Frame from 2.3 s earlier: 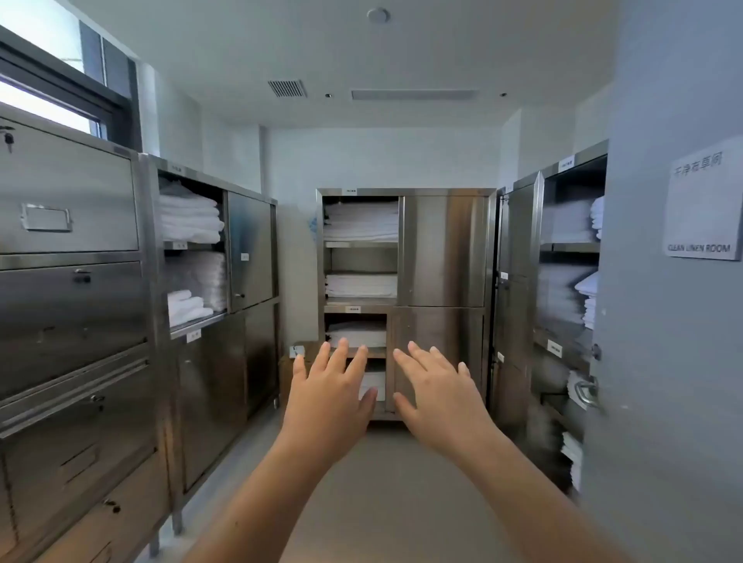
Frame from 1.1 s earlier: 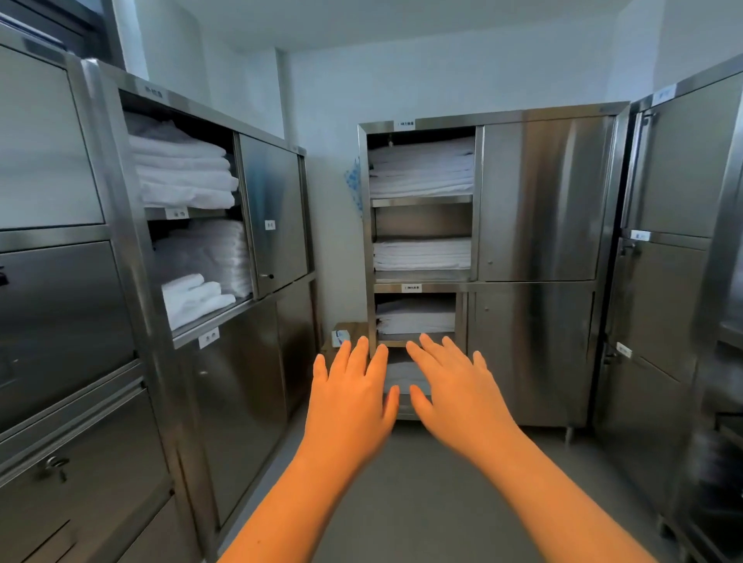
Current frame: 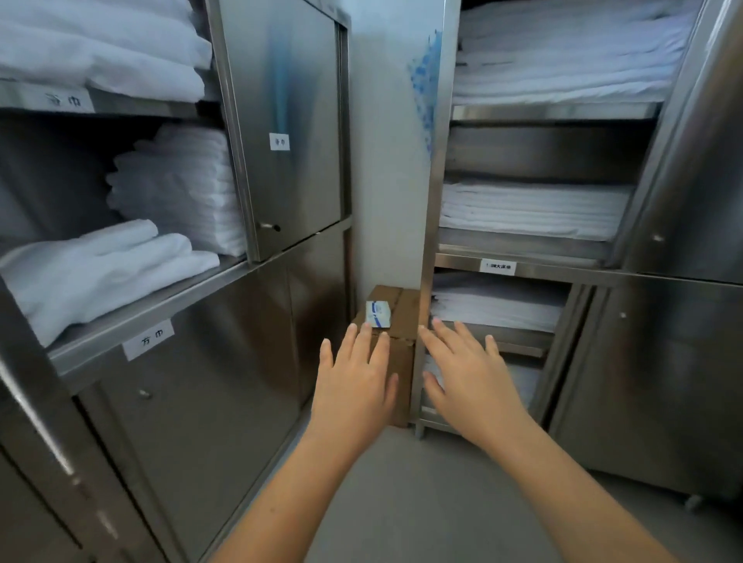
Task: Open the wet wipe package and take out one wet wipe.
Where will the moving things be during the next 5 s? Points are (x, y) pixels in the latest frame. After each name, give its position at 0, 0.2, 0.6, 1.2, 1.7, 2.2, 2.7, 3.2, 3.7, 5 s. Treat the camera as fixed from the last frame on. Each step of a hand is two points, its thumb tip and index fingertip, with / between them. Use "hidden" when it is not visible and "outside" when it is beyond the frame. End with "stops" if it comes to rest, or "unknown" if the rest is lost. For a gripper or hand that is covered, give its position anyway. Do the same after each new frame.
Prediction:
left hand: (387, 401)/(376, 356) (370, 328)/(363, 292) (376, 312)/(372, 287) (374, 268)/(369, 254) (354, 255)/(354, 247) (364, 273)/(361, 276) (370, 310)/(365, 308) (372, 312)/(367, 315) (371, 315)/(366, 317) (372, 317)/(367, 323)
right hand: (420, 381)/(417, 327) (390, 332)/(388, 297) (388, 292)/(387, 268) (386, 270)/(384, 255) (365, 264)/(366, 250) (374, 284)/(375, 271) (373, 312)/(375, 302) (372, 314)/(374, 312) stops

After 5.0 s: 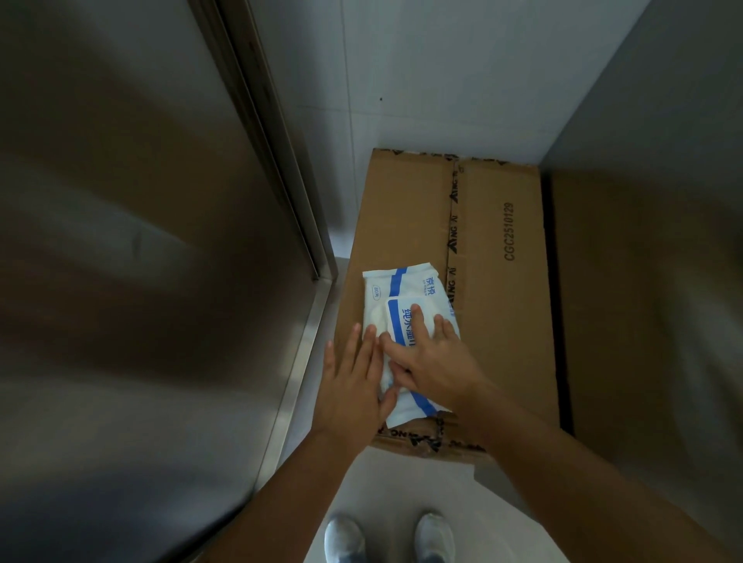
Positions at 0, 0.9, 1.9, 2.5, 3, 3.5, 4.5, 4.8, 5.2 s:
left hand: (398, 370)/(372, 351) (397, 369)/(370, 356) (395, 368)/(366, 354) (425, 372)/(384, 325) (419, 375)/(382, 329) (419, 377)/(381, 331) (428, 354)/(388, 308) (422, 353)/(385, 303) (427, 362)/(385, 307)
right hand: (389, 357)/(388, 328) (381, 348)/(414, 320) (411, 351)/(416, 296) (454, 358)/(440, 295) (419, 325)/(411, 310) (411, 314)/(409, 309) (429, 365)/(435, 371) (431, 390)/(432, 395) (426, 342)/(420, 310)

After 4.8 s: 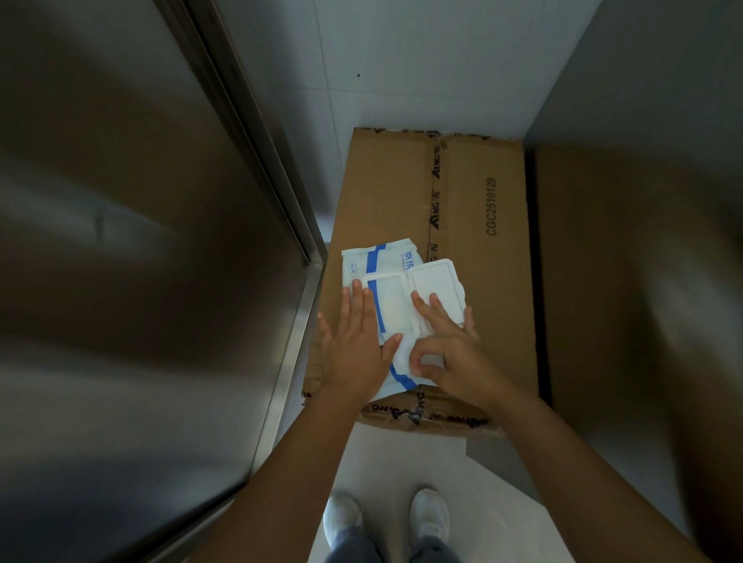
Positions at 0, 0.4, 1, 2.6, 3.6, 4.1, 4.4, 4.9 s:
left hand: (400, 328)/(364, 281) (406, 337)/(364, 285) (405, 338)/(365, 286) (410, 345)/(368, 296) (409, 335)/(365, 282) (409, 338)/(367, 287) (411, 334)/(366, 285) (412, 332)/(365, 284)
right hand: (410, 364)/(410, 368) (404, 317)/(398, 286) (393, 322)/(389, 316) (399, 301)/(396, 297) (392, 310)/(396, 299) (389, 298)/(395, 295) (398, 303)/(399, 302) (391, 309)/(404, 290)

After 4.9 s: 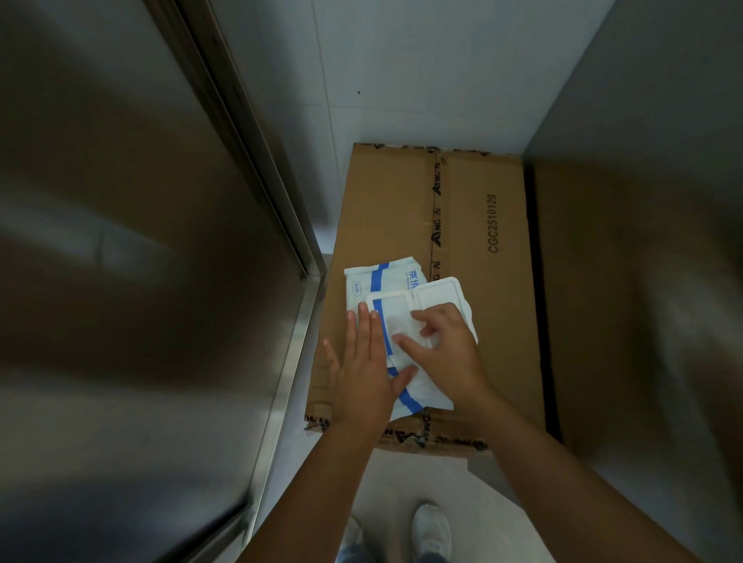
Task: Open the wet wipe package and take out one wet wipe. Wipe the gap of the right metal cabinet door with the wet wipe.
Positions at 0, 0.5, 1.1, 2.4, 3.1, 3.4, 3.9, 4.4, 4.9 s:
white wet wipe: hidden (403, 326) (422, 316) (464, 293) (429, 300) (362, 332) (345, 335) (348, 331) (352, 327)
left hand: (418, 354)/(369, 304) (421, 356)/(372, 304) (414, 357)/(371, 304) (446, 342)/(384, 266) (420, 312)/(426, 317) (349, 334)/(351, 324) (321, 379)/(319, 339) (324, 383)/(318, 325) (319, 364)/(323, 319)
right hand: (396, 330)/(408, 310) (408, 319)/(411, 307) (437, 312)/(429, 305) (531, 254)/(522, 242) (468, 257)/(451, 248) (431, 310)/(427, 299) (403, 386)/(400, 350) (388, 366)/(387, 344) (384, 354)/(384, 335)

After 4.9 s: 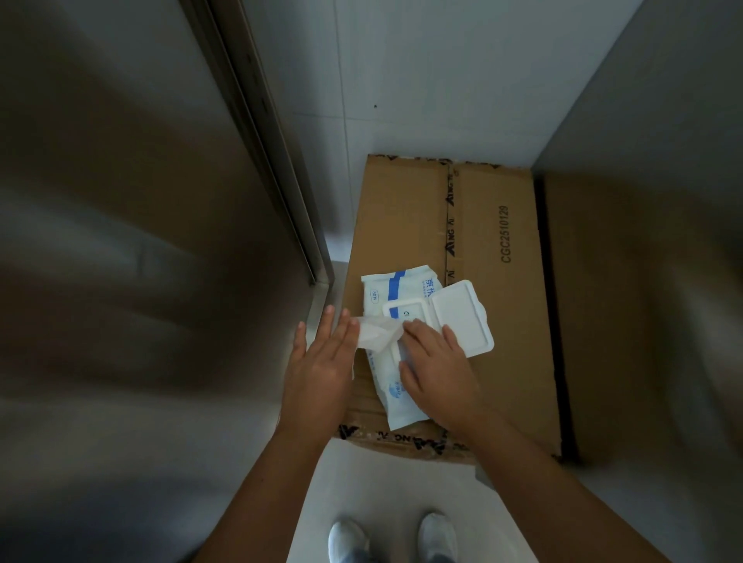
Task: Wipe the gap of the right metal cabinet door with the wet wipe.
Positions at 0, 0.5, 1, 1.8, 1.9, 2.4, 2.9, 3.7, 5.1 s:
white wet wipe: (371, 333) (368, 332) (369, 334) (352, 349) (352, 350) (332, 358) (340, 347) (346, 336) hidden
left hand: (339, 370)/(343, 325) (341, 381)/(342, 327) (343, 387)/(341, 331) (321, 393)/(321, 344) (322, 396)/(322, 346) (303, 404)/(303, 355) (315, 403)/(313, 348) (333, 347)/(322, 293) unknown
right hand: (404, 361)/(401, 342) (395, 351)/(402, 336) (397, 350)/(402, 334) (452, 350)/(471, 303) (445, 353)/(463, 307) (389, 368)/(398, 312) (369, 367)/(388, 314) (370, 369)/(391, 319) unknown

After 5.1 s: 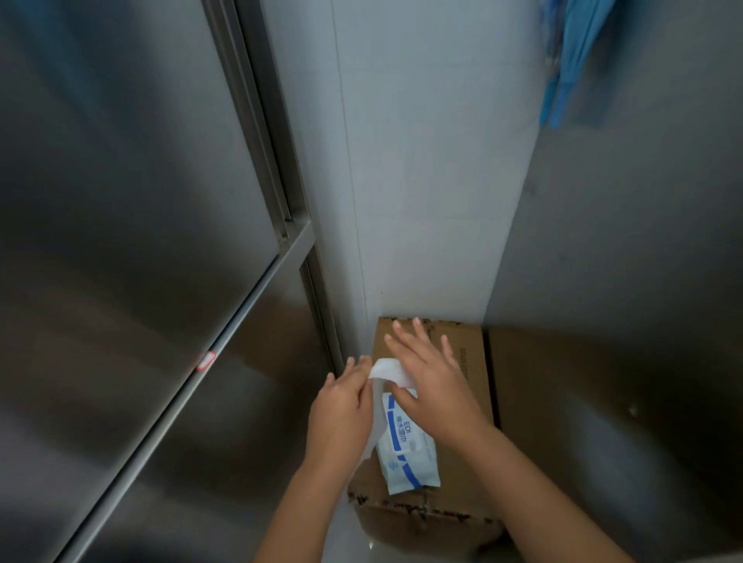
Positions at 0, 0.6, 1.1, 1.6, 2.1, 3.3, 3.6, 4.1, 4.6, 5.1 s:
white wet wipe: (382, 395) (390, 360) (385, 364) (372, 350) (365, 359) (160, 560) outside hidden hidden hidden
left hand: (365, 375)/(365, 346) (392, 333)/(367, 284) (368, 320)/(377, 299) (333, 318)/(345, 306) (303, 304)/(313, 305) outside/(65, 551) outside unknown
right hand: (387, 374)/(382, 325) (398, 322)/(378, 293) (378, 316)/(365, 296) (407, 320)/(393, 306) (415, 282)/(398, 286) (226, 459)/(216, 442) outside unknown

